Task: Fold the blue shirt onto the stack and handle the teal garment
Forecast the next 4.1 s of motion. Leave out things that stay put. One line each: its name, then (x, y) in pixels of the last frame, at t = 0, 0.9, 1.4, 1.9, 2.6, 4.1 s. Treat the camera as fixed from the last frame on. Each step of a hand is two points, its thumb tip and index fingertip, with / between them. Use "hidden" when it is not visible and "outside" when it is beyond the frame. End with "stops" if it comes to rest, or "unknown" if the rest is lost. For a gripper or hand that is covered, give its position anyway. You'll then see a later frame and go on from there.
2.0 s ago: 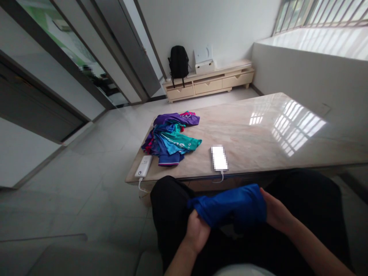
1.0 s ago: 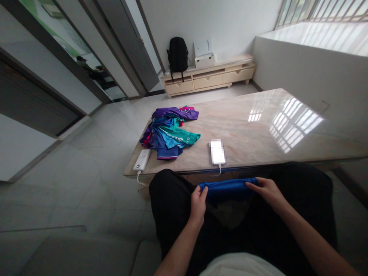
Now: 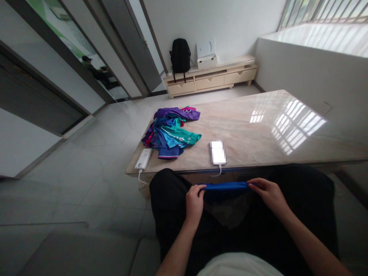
royal blue sports garment: (227, 191) (250, 77) (262, 92) (253, 136) stops
left hand: (203, 190)/(207, 187) (219, 33)/(219, 42) (243, 109)/(246, 109) (194, 126)/(194, 125) (173, 140)/(167, 134) (182, 139)/(184, 138)

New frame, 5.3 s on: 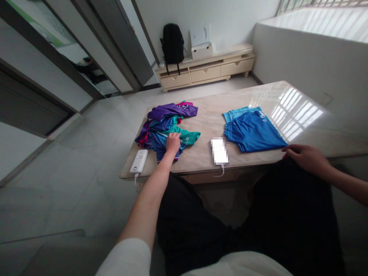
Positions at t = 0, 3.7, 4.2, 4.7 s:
teal garment: (183, 136) (231, 204) (233, 217) (245, 212)
left hand: (180, 138)/(182, 134) (217, 185)/(218, 185) (235, 205)/(239, 206) (237, 201)/(249, 209)
right hand: (286, 151)/(283, 154) (242, 191)/(239, 195) (247, 209)/(230, 204) (249, 200)/(243, 194)

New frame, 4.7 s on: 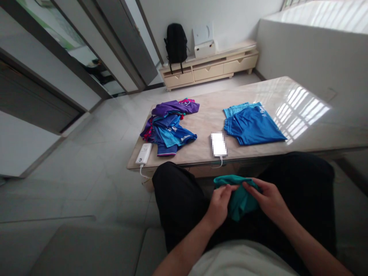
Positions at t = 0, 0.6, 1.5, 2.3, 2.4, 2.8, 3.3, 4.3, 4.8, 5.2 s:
teal garment: (239, 195) (253, 190) (233, 195) (237, 196) (235, 195) (240, 203) (236, 202) (252, 208) (250, 213) (260, 209)
left hand: (230, 184)/(242, 192) (244, 199)/(243, 192) (214, 183)/(216, 186) (223, 182)/(223, 187) (218, 182)/(218, 187) (232, 200)/(229, 198) (228, 201)/(224, 198) (233, 203)/(236, 205) (232, 197)/(240, 196) (243, 199)/(248, 198)
right hand: (242, 184)/(238, 181) (259, 180)/(252, 175) (248, 187)/(248, 182) (247, 186)/(249, 182) (250, 188)/(251, 184) (245, 188)/(243, 192) (244, 188)/(240, 190) (255, 180)/(255, 186) unknown

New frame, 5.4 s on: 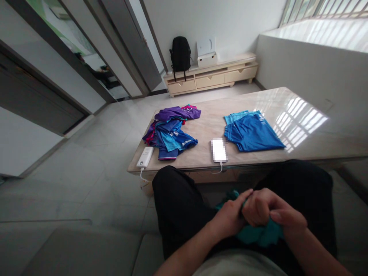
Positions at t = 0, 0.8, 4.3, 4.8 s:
teal garment: (256, 228) (231, 200) (257, 192) (239, 212)
left hand: (250, 215)/(255, 200) (228, 199)/(223, 204) (195, 182)/(198, 181) (234, 196)/(241, 192)
right hand: (279, 218)/(276, 226) (244, 199)/(237, 189) unknown

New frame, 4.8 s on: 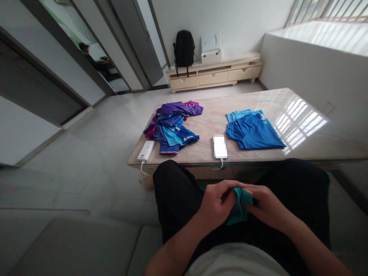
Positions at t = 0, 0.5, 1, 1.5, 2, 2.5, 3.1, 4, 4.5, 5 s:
teal garment: (239, 205) (250, 190) (260, 185) (259, 189) (259, 191) (267, 191) (271, 198) (224, 188) (210, 185) (239, 188)
left hand: (236, 189)/(243, 185) (239, 204)/(236, 199) (226, 189)/(228, 188) (240, 205)/(234, 202) (237, 208)/(231, 199) (231, 209)/(231, 209) (232, 201)/(231, 208) (220, 181)/(221, 185) (186, 168)/(188, 165) (228, 197)/(229, 197)
right hand: (241, 202)/(233, 194) (266, 182)/(262, 193) (278, 170)/(272, 165) (272, 171)/(266, 167) (273, 169)/(265, 167) (290, 170)/(284, 167) (297, 164)/(289, 163) (235, 199)/(229, 177) (237, 199)/(241, 202) (243, 188)/(236, 180)

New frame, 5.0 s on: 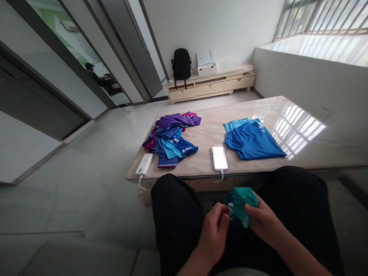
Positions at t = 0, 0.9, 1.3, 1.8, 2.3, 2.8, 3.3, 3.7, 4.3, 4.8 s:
teal garment: (241, 205) (225, 214) (225, 210) (229, 209) (243, 196) (238, 207) (236, 220) (220, 222) (203, 186) (209, 190)
left hand: (230, 216)/(231, 215) (223, 212)/(228, 210) (226, 222)/(234, 220) (214, 208)/(223, 202) (201, 202)/(213, 190) (191, 197)/(201, 187) (190, 198)/(201, 192) (208, 210)/(219, 206) (183, 178)/(181, 175) (189, 173)/(189, 168)
right hand: (245, 206)/(238, 196) (234, 212)/(226, 207) (234, 215)/(226, 210) (241, 204)/(230, 197) (287, 177)/(273, 163) (272, 193)/(274, 200) (259, 214)/(249, 216) (219, 227)/(210, 205) (218, 181)/(220, 184) (222, 196)/(213, 188)

